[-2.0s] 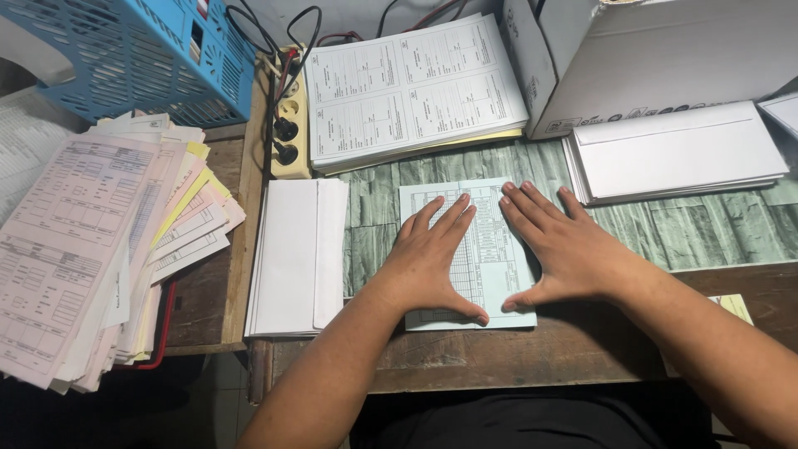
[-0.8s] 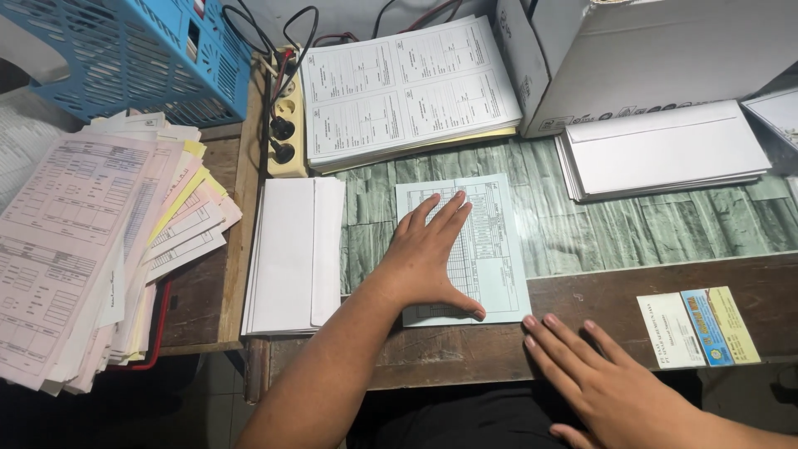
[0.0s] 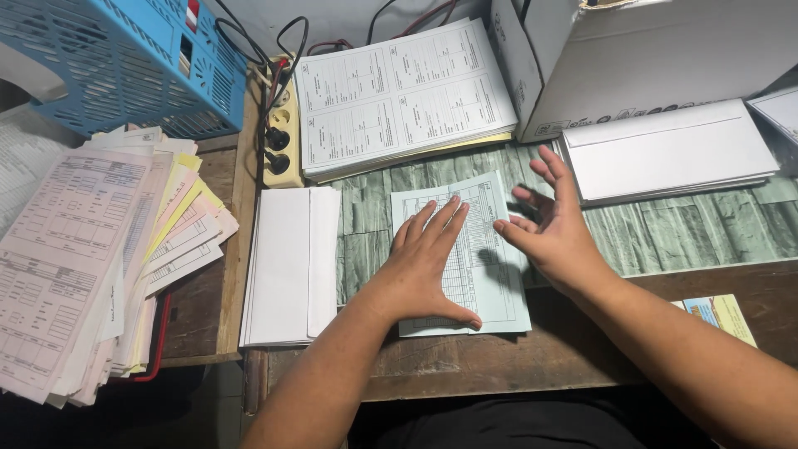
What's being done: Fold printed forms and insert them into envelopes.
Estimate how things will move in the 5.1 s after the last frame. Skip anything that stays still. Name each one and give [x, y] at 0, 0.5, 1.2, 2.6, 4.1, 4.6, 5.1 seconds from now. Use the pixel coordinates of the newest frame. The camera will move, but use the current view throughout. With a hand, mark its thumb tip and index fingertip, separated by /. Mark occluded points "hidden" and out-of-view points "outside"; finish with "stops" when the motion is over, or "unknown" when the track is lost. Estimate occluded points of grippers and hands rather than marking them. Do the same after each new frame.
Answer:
light green printed form: [460, 254] [482, 181] [462, 252] [483, 243] [484, 242] [482, 249] [483, 254]
left hand: [483, 335]/[464, 209] [444, 224]/[428, 185] [420, 231]/[394, 201] [483, 261]/[486, 215] [486, 263]/[490, 215] [494, 275]/[457, 187] [494, 377]/[463, 263]
right hand: [498, 229]/[547, 151] [549, 206]/[549, 187] [510, 255]/[500, 234] [511, 256]/[506, 198] [511, 241]/[502, 204] [488, 260]/[485, 203] [486, 261]/[484, 204]

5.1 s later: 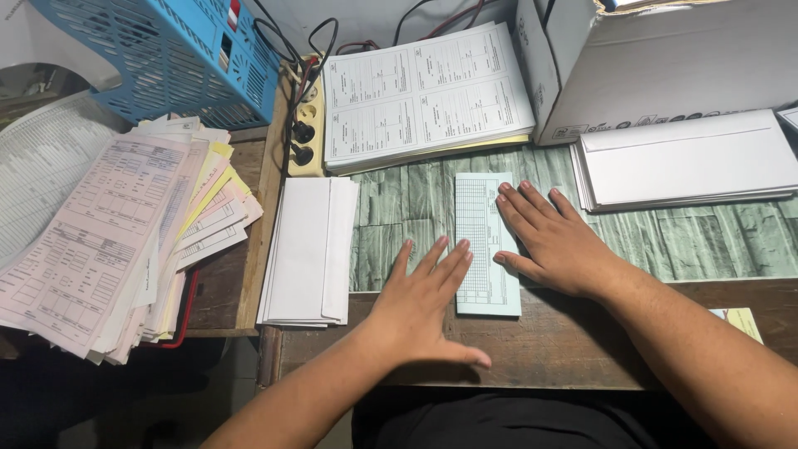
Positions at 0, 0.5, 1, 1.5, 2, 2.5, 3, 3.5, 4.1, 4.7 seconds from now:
light green printed form: [486, 244] [488, 246] [501, 274] stops
white envelope: [690, 158] [690, 158] [690, 158] [689, 168] [526, 215] [497, 230] [523, 197] [493, 206] [496, 218] [499, 219]
left hand: [492, 366]/[471, 257] [503, 330]/[494, 263] [522, 256]/[485, 186] [514, 253]/[498, 208] [527, 267]/[499, 280] [472, 219]/[480, 205] [482, 235]/[515, 239] [457, 211]/[454, 174] [514, 255]/[441, 160] [503, 263]/[448, 156]
right hand: [494, 257]/[497, 203] [500, 256]/[499, 197] [569, 275]/[546, 246] [701, 217]/[686, 199] [540, 267]/[526, 247] [513, 241]/[515, 200] [558, 198]/[537, 205] [521, 216]/[510, 208] [512, 236]/[507, 235] [504, 235]/[498, 241]

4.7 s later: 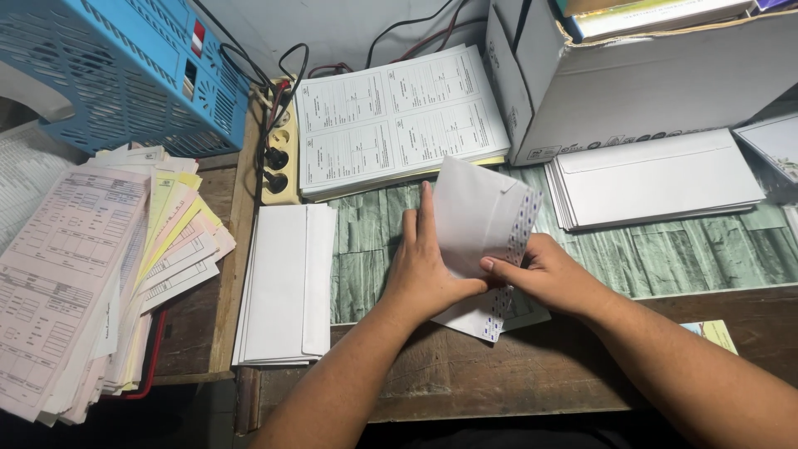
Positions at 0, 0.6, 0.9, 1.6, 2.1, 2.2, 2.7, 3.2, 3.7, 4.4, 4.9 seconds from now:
light green printed form: [524, 312] [524, 312] [524, 312] [511, 238] [513, 240] [515, 240] [516, 264] [532, 312] [545, 360] [510, 251] [438, 219]
white envelope: [478, 247] [478, 245] [481, 233] [431, 226] [434, 226] [433, 225] [434, 226] [434, 235] [433, 233] [412, 215] [424, 261]
left hand: [485, 290]/[423, 184] [484, 283]/[429, 177] [476, 268]/[419, 169] [429, 239]/[382, 169] [432, 239]/[382, 169] [433, 239]/[385, 170] [434, 235]/[386, 169] [438, 236]/[381, 175] [438, 235]/[379, 178] [422, 219]/[357, 171] [429, 224]/[357, 177]
right hand: [484, 262]/[478, 267] [483, 269]/[473, 262] [500, 256]/[491, 257] [488, 255]/[477, 236] [494, 261]/[502, 230] [497, 261]/[498, 228] [481, 270]/[477, 205] [485, 285]/[492, 228] [516, 282]/[497, 256] [584, 228]/[589, 186] [493, 344]/[477, 287]

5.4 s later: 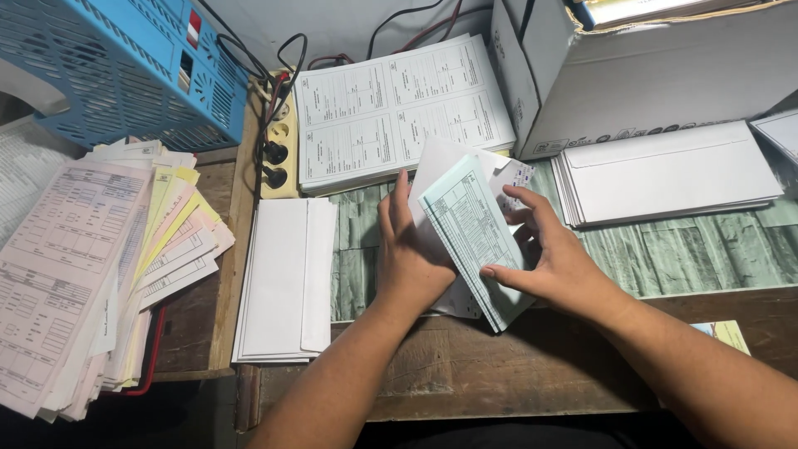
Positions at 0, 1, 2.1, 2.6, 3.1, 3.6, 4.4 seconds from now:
light green printed form: [479, 242] [508, 225] [506, 232] [509, 227] [513, 231] hidden hidden
white envelope: [443, 218] [431, 221] [438, 219] [448, 218] [475, 229] [485, 233] [472, 229]
left hand: [452, 266]/[403, 174] [453, 232]/[376, 174] [469, 240]/[383, 173] [488, 256]/[393, 172] [453, 235]/[430, 186] [484, 252]/[442, 190] [449, 235]/[415, 186]
right hand: [489, 271]/[509, 184] [509, 241]/[515, 181] [507, 251]/[508, 189] [512, 252]/[513, 192] [518, 236]/[518, 180] [514, 236]/[513, 200] [519, 226]/[522, 241]

